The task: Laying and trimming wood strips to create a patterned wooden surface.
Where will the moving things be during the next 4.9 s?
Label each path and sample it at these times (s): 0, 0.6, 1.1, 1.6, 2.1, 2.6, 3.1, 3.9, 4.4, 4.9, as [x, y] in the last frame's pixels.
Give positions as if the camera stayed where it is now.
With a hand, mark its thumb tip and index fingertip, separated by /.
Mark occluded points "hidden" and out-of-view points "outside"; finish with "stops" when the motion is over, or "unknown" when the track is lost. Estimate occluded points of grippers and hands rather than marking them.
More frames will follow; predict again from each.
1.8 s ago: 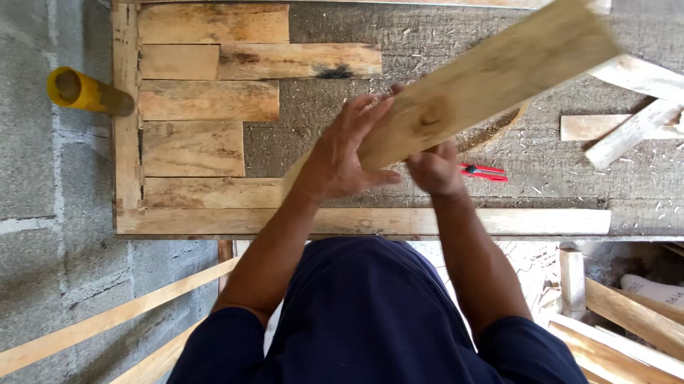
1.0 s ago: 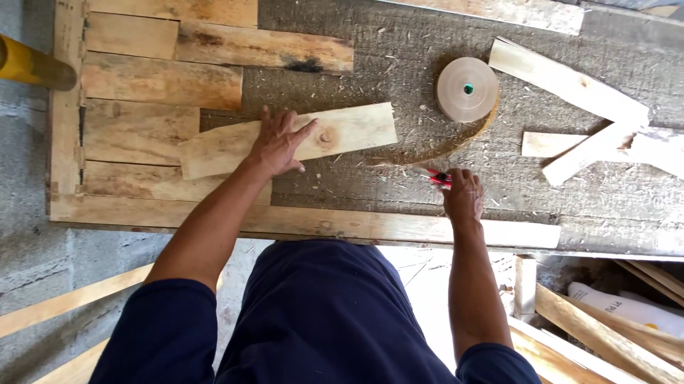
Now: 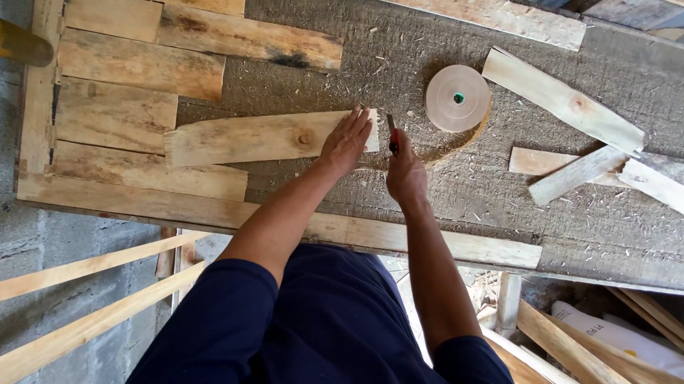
red utility knife: [394, 141] [379, 132] [378, 133] [379, 144] [386, 136] [376, 128] [382, 168] [378, 130] [378, 132] [388, 177]
right hand: [397, 154]/[400, 132] [389, 149]/[384, 118] [387, 149]/[383, 120] [388, 156]/[380, 133] [394, 147]/[389, 126] [386, 141]/[382, 116] [391, 180]/[382, 164] [389, 145]/[384, 119] [387, 141]/[382, 119] [395, 182]/[390, 172]

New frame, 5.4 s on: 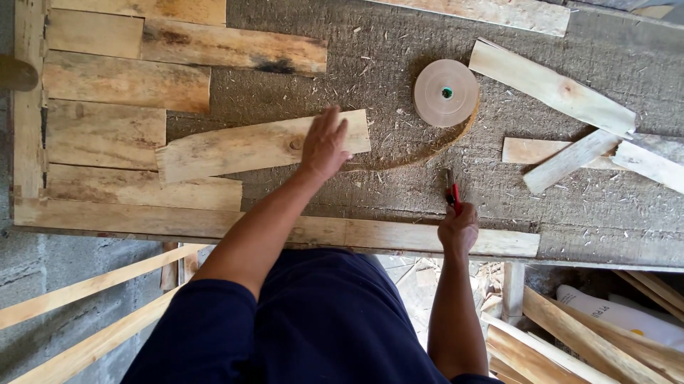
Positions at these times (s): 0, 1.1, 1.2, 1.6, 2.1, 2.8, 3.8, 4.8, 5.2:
long knotted wood strip: [265, 145] [277, 98] [262, 80] [193, 133] [217, 122] [291, 98] [289, 99] [292, 98] [295, 100]
left hand: [344, 150]/[345, 118] [306, 125]/[250, 25] [284, 123]/outside [190, 165]/[196, 101] [187, 156]/[196, 117] [179, 114]/[183, 102] [182, 117]/[196, 105] [168, 124]/[195, 102] [176, 121]/[199, 105]
right hand: [452, 207]/[458, 210] [378, 181]/[388, 167] [328, 181]/[343, 146] [221, 179]/[227, 125] [229, 158]/[217, 108] [290, 126]/[272, 78] [297, 129]/[293, 78] [306, 129]/[308, 81] [308, 129]/[308, 83]

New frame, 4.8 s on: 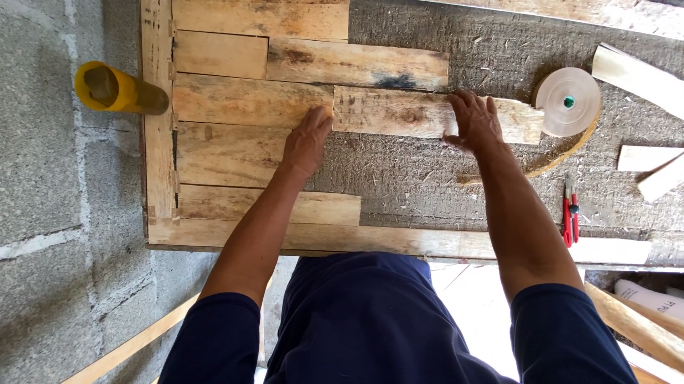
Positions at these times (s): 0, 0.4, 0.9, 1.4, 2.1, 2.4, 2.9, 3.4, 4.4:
roll of brown paper tape: [568, 102] [568, 102] [568, 102] [568, 102] [568, 102] [566, 101] [563, 101] [578, 108] [580, 115]
left hand: [306, 140]/[333, 118] [310, 137]/[333, 120] [312, 138]/[335, 123] [313, 135]/[336, 124] [324, 134]/[337, 124] [327, 139]/[339, 125] [321, 139]/[339, 125] [318, 139]/[332, 123] [326, 137]/[333, 126]
right hand: [441, 143]/[447, 96] [442, 144]/[447, 98] [444, 142]/[447, 97] [446, 142]/[448, 98] [518, 131]/[524, 105] [553, 138]/[564, 93] [542, 137]/[564, 94] [551, 130]/[575, 98] [440, 94]/[442, 97]

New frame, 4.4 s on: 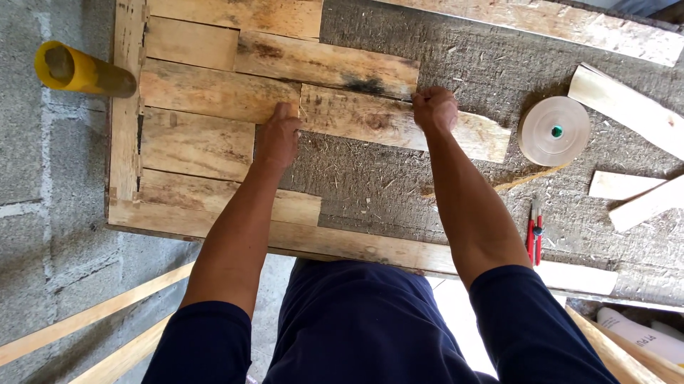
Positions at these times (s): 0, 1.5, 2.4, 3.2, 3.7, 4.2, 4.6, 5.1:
short narrow wood strip: [651, 205] [651, 205] [651, 205] [651, 205] [651, 205] [651, 205] [675, 184] [668, 202]
left hand: [293, 134]/[300, 123] [296, 131]/[300, 127] [297, 129]/[300, 126] [299, 124]/[302, 122] [294, 121]/[296, 120] [334, 152]/[329, 137] [383, 205]/[378, 191] [403, 198]/[398, 178]
right hand: [416, 99]/[418, 101] [415, 153]/[417, 109] [415, 153]/[419, 112] [414, 163]/[428, 123] [511, 225]/[527, 218] [599, 215]/[624, 222] [597, 196]/[640, 204] [598, 225]/[639, 227]

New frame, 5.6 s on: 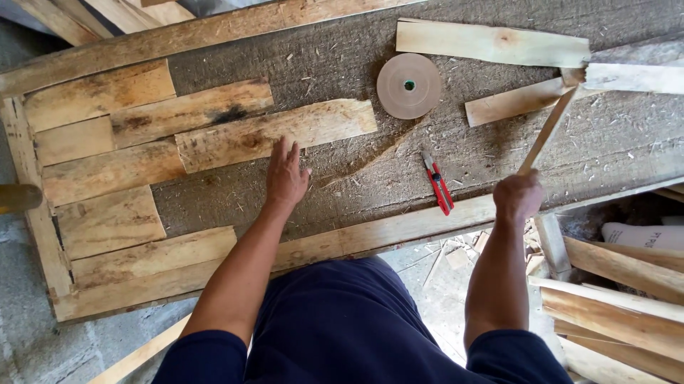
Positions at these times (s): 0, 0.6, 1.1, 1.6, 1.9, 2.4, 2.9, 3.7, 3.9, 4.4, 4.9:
red utility knife: [437, 183] [437, 183] [437, 183] [437, 183] [437, 183] [431, 184] [436, 183] [331, 139] [327, 133] [339, 123] [342, 151]
short narrow wood strip: [547, 130] [353, 138] [306, 132] [304, 129] [301, 126] stops
left hand: [309, 171]/[292, 140] [293, 153]/[307, 137] [293, 150]/[302, 133] [301, 157]/[310, 129] [316, 176]/[309, 129] [314, 195]/[310, 132] [314, 197]/[309, 132] [312, 170]/[307, 131] [299, 155]/[309, 122] [311, 171]/[312, 128] [291, 156]/[311, 122]
right hand: [522, 178]/[520, 181] [374, 192]/[372, 182] [335, 176]/[335, 167] [329, 180]/[337, 171] [336, 189]/[348, 183] [420, 197]/[441, 183] [434, 192]/[443, 184] [344, 151]/[337, 129] [340, 148]/[331, 118] [343, 151]/[330, 128] [316, 181]/[332, 154]

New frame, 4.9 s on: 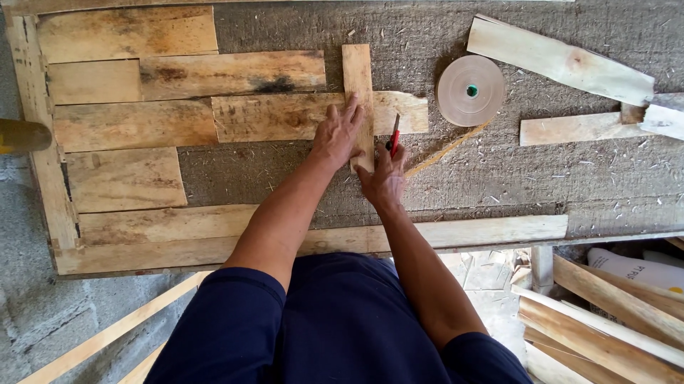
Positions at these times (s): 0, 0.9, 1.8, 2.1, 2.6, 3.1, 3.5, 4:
red utility knife: [393, 141] [384, 171] [385, 174] [384, 174] [382, 173] [383, 174] [383, 174] [389, 154]
short narrow wood strip: [358, 108] [352, 142] [358, 144] stops
left hand: [331, 136]/[360, 103] [359, 146]/[357, 103] [355, 153]/[358, 108] [358, 156]/[362, 109] [357, 159]/[360, 111] [357, 159]/[361, 111] [356, 152]/[359, 112] [337, 137]/[356, 118]
right hand: [359, 168]/[380, 143] [345, 199]/[375, 167] [345, 200]/[375, 172] [345, 201]/[374, 175] [347, 202]/[377, 176] [346, 201]/[380, 172] [346, 204]/[377, 174] [384, 177]/[379, 162]

